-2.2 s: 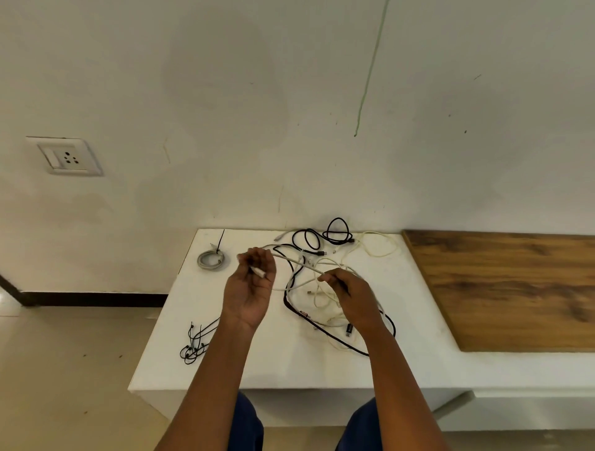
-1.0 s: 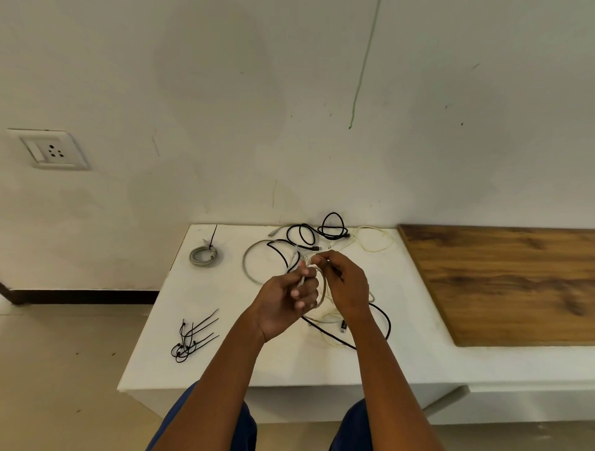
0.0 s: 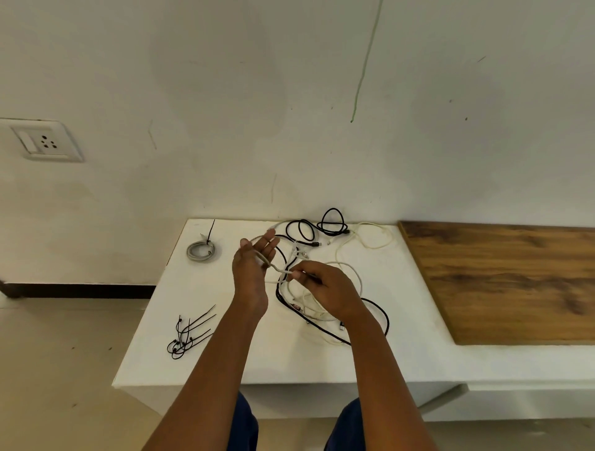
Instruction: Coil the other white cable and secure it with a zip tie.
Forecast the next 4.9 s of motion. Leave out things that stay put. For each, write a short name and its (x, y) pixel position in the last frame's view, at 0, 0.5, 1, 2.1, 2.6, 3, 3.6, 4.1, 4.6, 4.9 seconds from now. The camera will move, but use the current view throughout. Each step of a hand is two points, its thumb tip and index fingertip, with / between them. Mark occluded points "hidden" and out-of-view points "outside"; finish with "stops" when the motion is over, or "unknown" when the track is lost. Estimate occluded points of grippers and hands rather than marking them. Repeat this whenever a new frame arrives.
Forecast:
white cable: (272, 266) (307, 266) (295, 264) (256, 248) (266, 254) (291, 251) (298, 253) (244, 225) (244, 228) (239, 244)
left hand: (251, 248)/(268, 241) (292, 251)/(297, 269) (296, 250)/(302, 273) (222, 229)/(225, 233) (253, 239)/(263, 240) (283, 239)/(289, 260) (285, 232)/(286, 246) (224, 222)/(220, 230) (222, 227)/(215, 237) (217, 233)/(219, 229)
right hand: (293, 270)/(289, 278) (299, 261)/(306, 266) (300, 248)/(303, 248) (292, 259)/(290, 262) (293, 258)/(283, 260) (293, 250)/(290, 233) (307, 235)/(295, 237) (320, 251)/(312, 257) (331, 235)/(330, 237) (313, 261)/(314, 262)

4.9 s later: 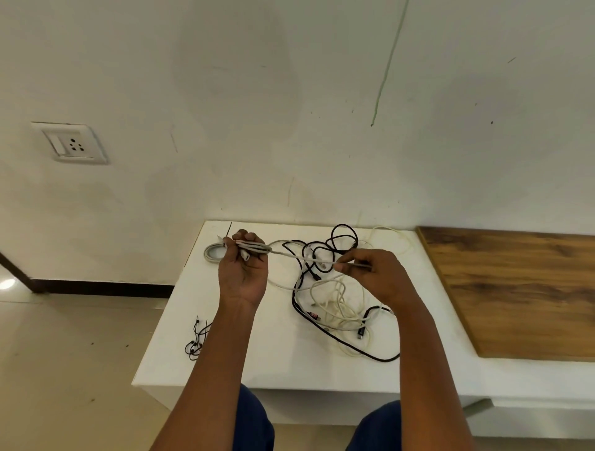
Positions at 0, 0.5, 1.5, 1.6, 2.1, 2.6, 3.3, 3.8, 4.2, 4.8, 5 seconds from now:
white cable: (258, 247) (285, 263) (323, 270) (324, 269) (286, 260) (296, 271) (311, 282) (312, 278) (315, 272) (322, 268) (318, 271)
left hand: (236, 236)/(240, 233) (277, 241)/(294, 247) (322, 246)/(327, 269) (317, 243)/(324, 265) (264, 231)/(279, 240) (292, 242)/(303, 253) (312, 254)/(319, 277) (306, 256)/(326, 281) (309, 254)/(324, 273) (319, 267)/(315, 251) (312, 267)/(313, 254)
right hand: (332, 266)/(334, 268) (321, 266)/(317, 271) (331, 247)/(321, 248) (333, 247)/(321, 250) (324, 276)/(313, 274) (311, 281)/(302, 274) (316, 279)/(315, 274) (310, 281)/(311, 252) (313, 273)/(310, 247) (323, 254)/(323, 251) (319, 259)/(317, 255)

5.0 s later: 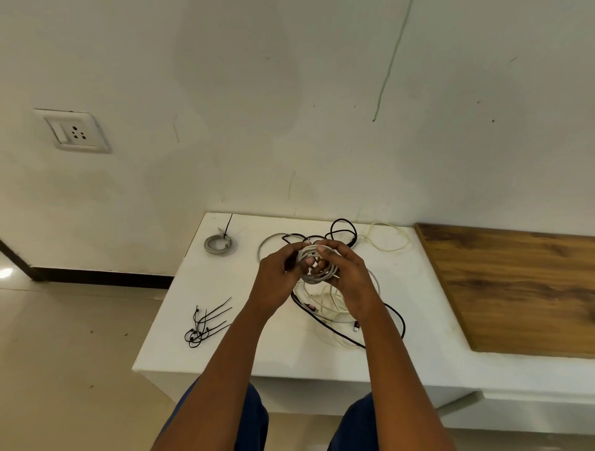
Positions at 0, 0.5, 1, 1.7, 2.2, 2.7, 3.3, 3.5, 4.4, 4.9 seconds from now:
white cable: (317, 262) (298, 287) (286, 288) (287, 286) (293, 281) (308, 269) (324, 270) (327, 266) (315, 257) (308, 260)
black zip tie: hidden hidden hidden hidden (214, 288) (294, 265) (307, 279) (311, 284) (311, 260) (303, 261)
left hand: (311, 259)/(312, 246) (294, 276)/(295, 263) (244, 284)/(239, 275) (198, 315)/(183, 315) (214, 287)/(212, 290) (291, 263)/(292, 261) (318, 257)/(318, 254) (318, 267)/(320, 259) (310, 263)/(311, 272) (302, 269)/(311, 269)
right hand: (319, 251)/(316, 247) (300, 272)/(284, 268) (290, 268)/(287, 268) (291, 267)/(286, 266) (297, 261)/(294, 259) (313, 255)/(296, 249) (318, 251)/(314, 252) (323, 247)/(320, 247) (332, 243)/(327, 244) (312, 253)/(299, 255)

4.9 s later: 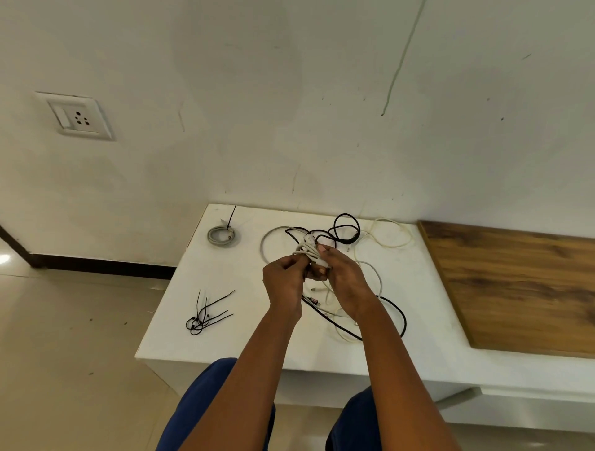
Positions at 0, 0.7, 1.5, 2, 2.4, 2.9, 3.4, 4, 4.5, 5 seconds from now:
white cable: (313, 254) (329, 257) (323, 262) (326, 265) (326, 265) (326, 265) (324, 266) (318, 263) stops
black zip tie: (308, 254) (314, 244) (321, 233) hidden hidden hidden hidden (320, 239) (322, 241) hidden
left hand: (307, 263)/(316, 263) (320, 254)/(321, 251) (319, 240)/(319, 228) (318, 245)/(318, 242) (317, 245)/(319, 242) (316, 246)/(317, 243) (315, 242)/(316, 239) (316, 241)/(316, 226) (315, 241)/(317, 236) (311, 236)/(313, 232)
right hand: (317, 247)/(304, 248) (338, 240)/(336, 241) (327, 238)/(325, 241) (327, 238)/(324, 245) (326, 238)/(322, 247) (326, 239)/(321, 246) (326, 239)/(321, 245) (322, 243)/(318, 243) (319, 245)/(317, 250) (320, 245)/(307, 244)

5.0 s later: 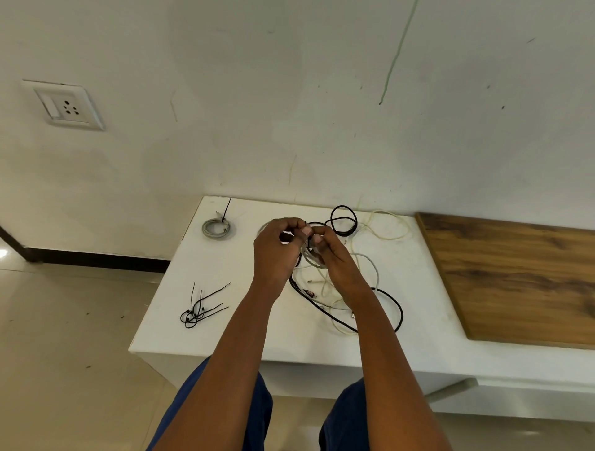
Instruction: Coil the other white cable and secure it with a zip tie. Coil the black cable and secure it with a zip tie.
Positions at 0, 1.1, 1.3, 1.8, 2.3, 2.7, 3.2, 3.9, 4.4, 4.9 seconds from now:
white cable: (314, 253) (312, 262) (310, 261) (292, 252) (231, 252) (207, 257) stops
black zip tie: hidden hidden hidden (308, 225) (249, 233) (221, 240) (227, 242) stops
thick black cable: (327, 314) (327, 314) (327, 314) (327, 314) (327, 314) (327, 314) (327, 314) (321, 257) (334, 244) (360, 215)
left hand: (306, 227)/(308, 224) (303, 233)/(307, 229) (302, 235)/(306, 232) (265, 225)/(269, 224) (218, 248)/(217, 248) (193, 264)/(194, 263) (237, 257)/(231, 244) (300, 268)/(299, 252) (317, 264)/(316, 247) (306, 244)/(308, 241)
right hand: (315, 236)/(303, 235) (309, 242)/(303, 244) (307, 242)/(299, 248) (302, 240)/(302, 237) (241, 248)/(241, 244) (225, 262)/(225, 255) (263, 250)/(258, 244) (327, 260)/(328, 252) (332, 243)/(330, 239) (364, 216)/(361, 212)

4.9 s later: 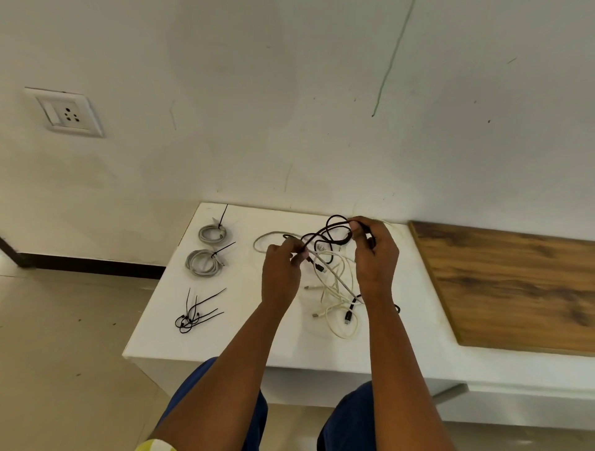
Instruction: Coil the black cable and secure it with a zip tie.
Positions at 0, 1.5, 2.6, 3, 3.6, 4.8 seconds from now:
thick black cable: (352, 221) (372, 216) (394, 266) (407, 293) (423, 306) (444, 332)
left hand: (301, 250)/(303, 248) (321, 273)/(315, 268) (310, 243)/(311, 240) (299, 246)/(300, 244) (308, 245)/(309, 238) (303, 243)/(313, 253)
right hand: (357, 223)/(355, 219) (388, 221)/(383, 215) (340, 242)/(331, 238) (390, 234)/(378, 231) (326, 242)/(323, 242) (370, 231)/(361, 247)

